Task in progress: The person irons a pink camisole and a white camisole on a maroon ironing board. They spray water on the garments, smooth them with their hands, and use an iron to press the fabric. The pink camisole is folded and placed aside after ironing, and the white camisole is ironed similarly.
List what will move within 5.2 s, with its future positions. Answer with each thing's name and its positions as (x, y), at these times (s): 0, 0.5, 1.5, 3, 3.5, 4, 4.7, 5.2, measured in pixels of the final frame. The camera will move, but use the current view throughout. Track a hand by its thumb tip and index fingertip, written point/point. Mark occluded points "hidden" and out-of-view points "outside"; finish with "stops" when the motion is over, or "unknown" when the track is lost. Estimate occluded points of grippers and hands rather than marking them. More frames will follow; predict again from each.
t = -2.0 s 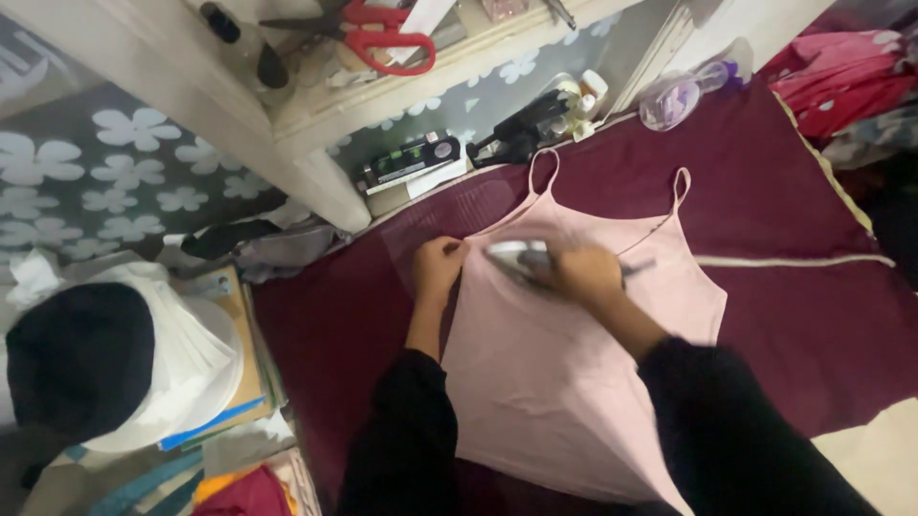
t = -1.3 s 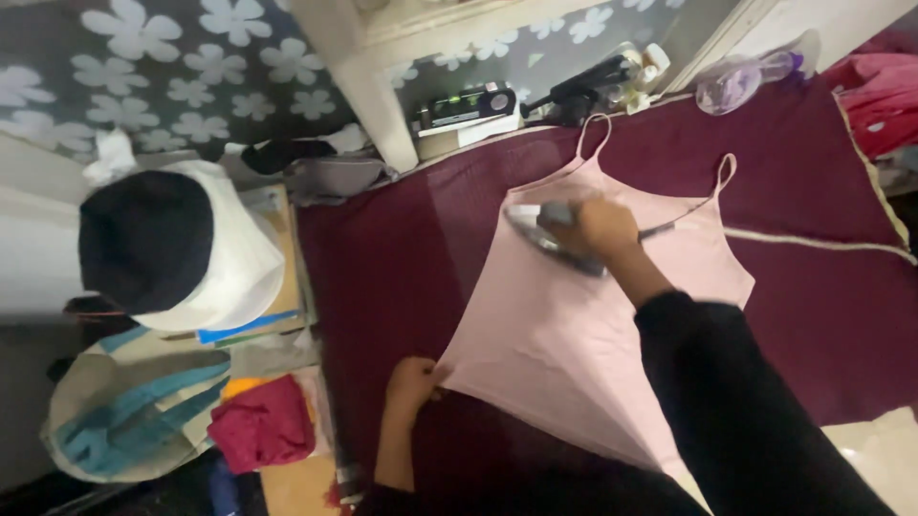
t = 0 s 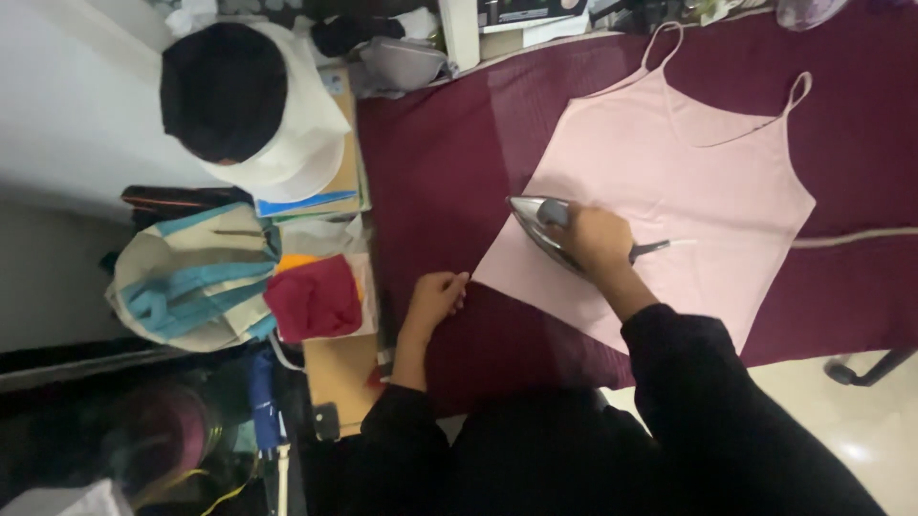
clothes iron: (556, 234) (597, 205) (652, 318) (716, 274) (656, 248) (598, 304) (671, 132) (696, 258)
pink camisole: (656, 222) (656, 222) (678, 213) (663, 226) (657, 218) (662, 216) (640, 232) (640, 227)
left hand: (462, 276)/(458, 297) (506, 273)/(493, 245) (514, 263)/(489, 266) (531, 250)/(510, 230) (488, 253)/(484, 259) (509, 229)/(491, 232) (575, 102)/(564, 98) (548, 211)/(518, 199)
right hand: (546, 229)/(568, 225) (587, 200)/(610, 195) (658, 334)/(661, 316) (708, 278)/(732, 283) (649, 250)/(671, 246) (592, 314)/(599, 307) (668, 141)/(690, 139) (693, 260)/(716, 269)

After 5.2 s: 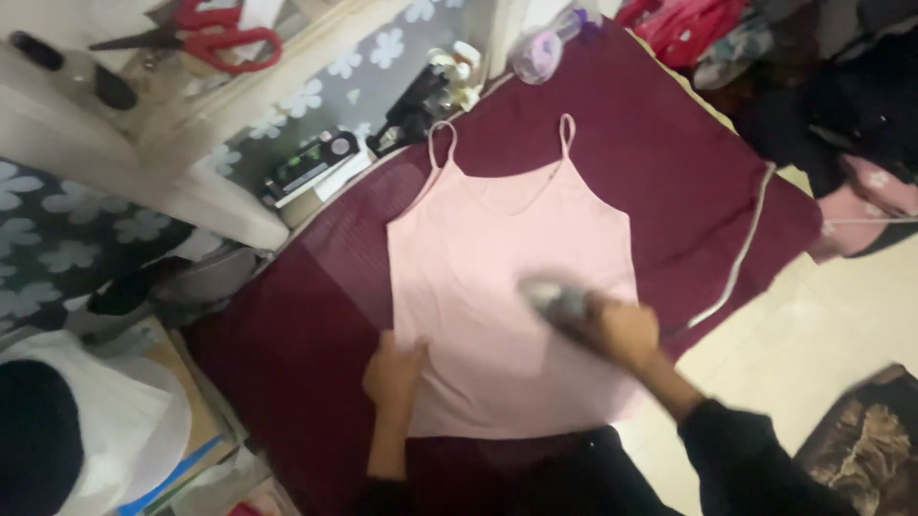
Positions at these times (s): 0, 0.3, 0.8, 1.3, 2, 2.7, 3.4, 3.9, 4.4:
clothes iron: (569, 311) (679, 211) (689, 223) hidden hidden hidden hidden hidden hidden
pink camisole: (509, 308) (520, 302) (513, 336) outside hidden outside outside outside outside
left hand: (425, 336)/(394, 337) (413, 363)/(401, 376) (398, 463)/(402, 465) outside outside outside outside outside unknown
right hand: (566, 318)/(591, 309) (673, 203)/(714, 170) (615, 398)/(601, 382) outside unknown

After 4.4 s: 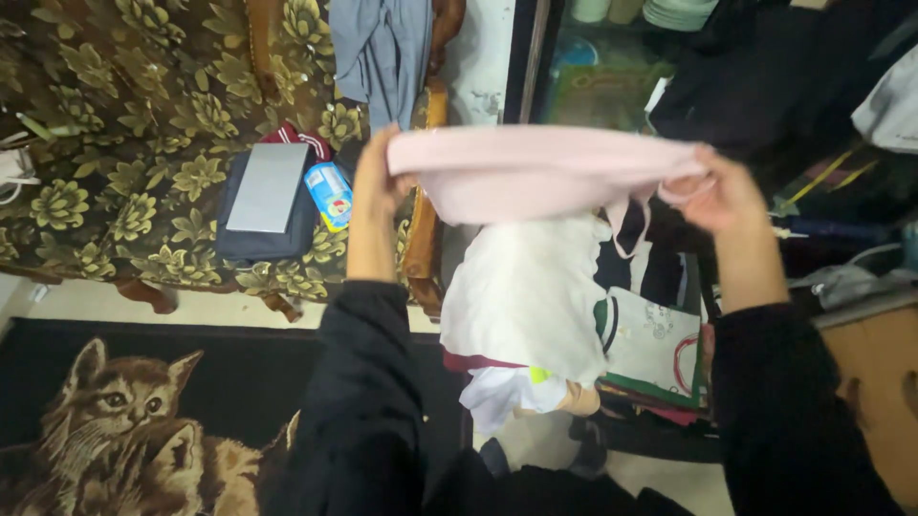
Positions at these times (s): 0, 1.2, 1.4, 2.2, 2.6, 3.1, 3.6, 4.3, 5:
pink camisole: (538, 172) (517, 276) (505, 231) (495, 224) (507, 193) (503, 130) (506, 248) (517, 271) hidden
left hand: (393, 127)/(408, 132) (391, 295)/(401, 294) (383, 227)/(396, 230) (398, 133)/(412, 144) (390, 102)/(403, 113) (372, 114)/(391, 109) (380, 301)/(389, 301) (574, 370)/(583, 360) outside
right hand: (702, 151)/(694, 150) (481, 377)/(497, 336) (549, 316)/(549, 297) (535, 261)/(525, 229) (579, 215)/(583, 197) (674, 168)/(677, 154) (589, 335)/(577, 327) (626, 402)/(624, 383) outside

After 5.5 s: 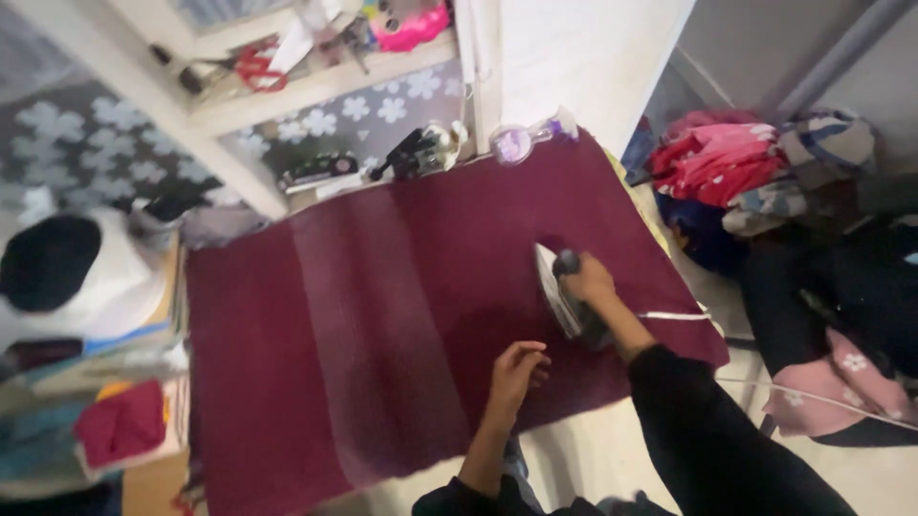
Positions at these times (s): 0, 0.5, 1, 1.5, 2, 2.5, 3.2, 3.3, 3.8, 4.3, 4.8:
clothes iron: (569, 294) (559, 233) (535, 149) stops
white camisole: outside outside outside outside outside outside outside outside outside (764, 329) (479, 238)
left hand: (535, 353)/(541, 347) (528, 317)/(537, 314) (636, 322)/(643, 324) (877, 309)/(881, 307) outside/(905, 228) outside outside outside outside (674, 254)/(716, 283) (354, 252)/(351, 238)
right hand: (562, 267)/(577, 253) (587, 234)/(567, 241) (684, 295)/(672, 294) outside outside outside outside outside outside (758, 305)/(749, 288) (582, 86)/(566, 78)

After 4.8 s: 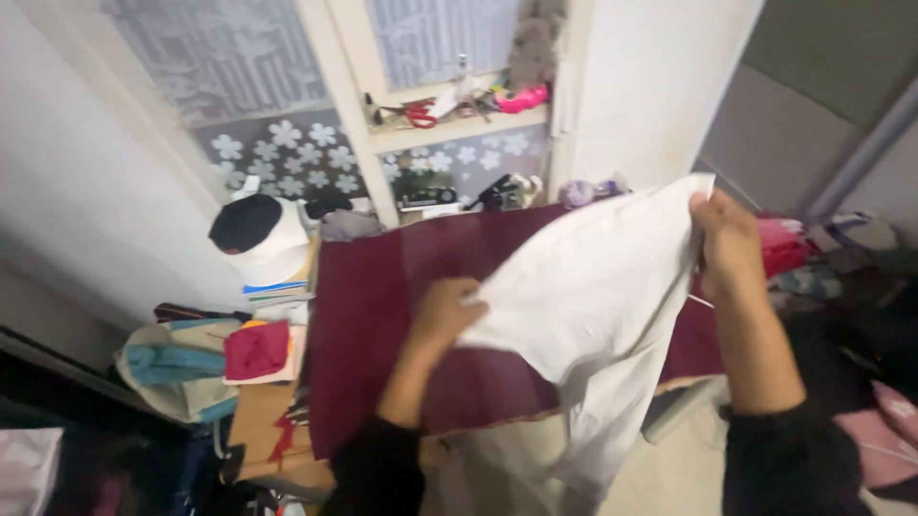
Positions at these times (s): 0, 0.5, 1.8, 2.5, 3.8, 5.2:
white camisole: (602, 301) (464, 176) (463, 299) (446, 312) (507, 257) (431, 252)
left hand: (482, 306)/(479, 296) (355, 111)/(353, 102) (427, 353)/(435, 341) (364, 372)/(383, 372) (366, 239)/(383, 242) (407, 213)/(425, 203)
right hand: (694, 200)/(680, 195) (563, 45)/(564, 49) (460, 376)/(459, 368) (482, 288)/(485, 287) (782, 274)/(777, 303) (532, 256)/(543, 226)

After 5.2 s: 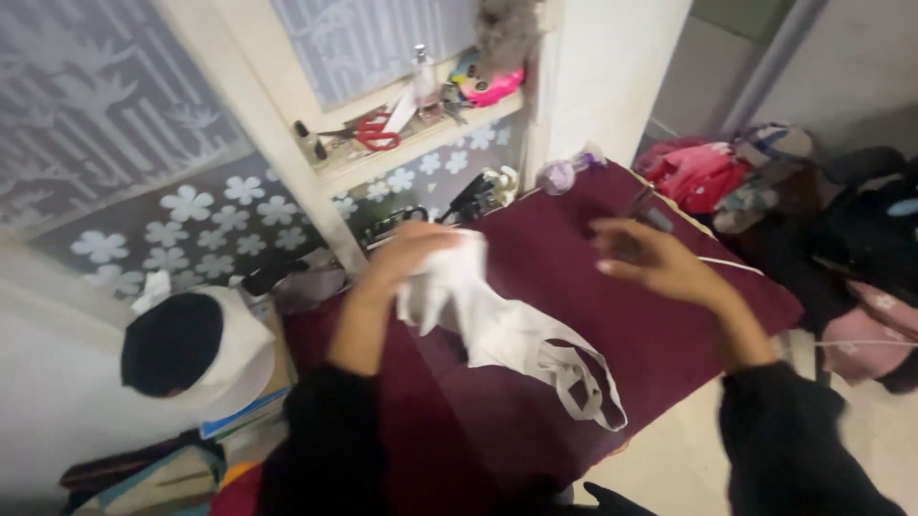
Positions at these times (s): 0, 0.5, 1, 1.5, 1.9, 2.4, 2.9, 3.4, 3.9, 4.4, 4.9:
white camisole: (495, 318) (476, 300) (587, 251) (787, 295) outside outside (832, 451) (731, 445) (718, 486) (753, 506) (768, 453)
left hand: (427, 272)/(439, 249) (444, 231)/(443, 232) (411, 224)/(425, 216) (644, 199)/(640, 167) (810, 256)/(852, 257) (862, 311)/(877, 317) (675, 325)/(691, 334) (577, 347)/(604, 346) (551, 344)/(553, 341) (576, 355)/(569, 343) (577, 396)/(578, 381)
right hand: (605, 275)/(596, 233) (536, 234)/(535, 209) (752, 175)/(742, 173) outside outside outside outside outside outside outside outside

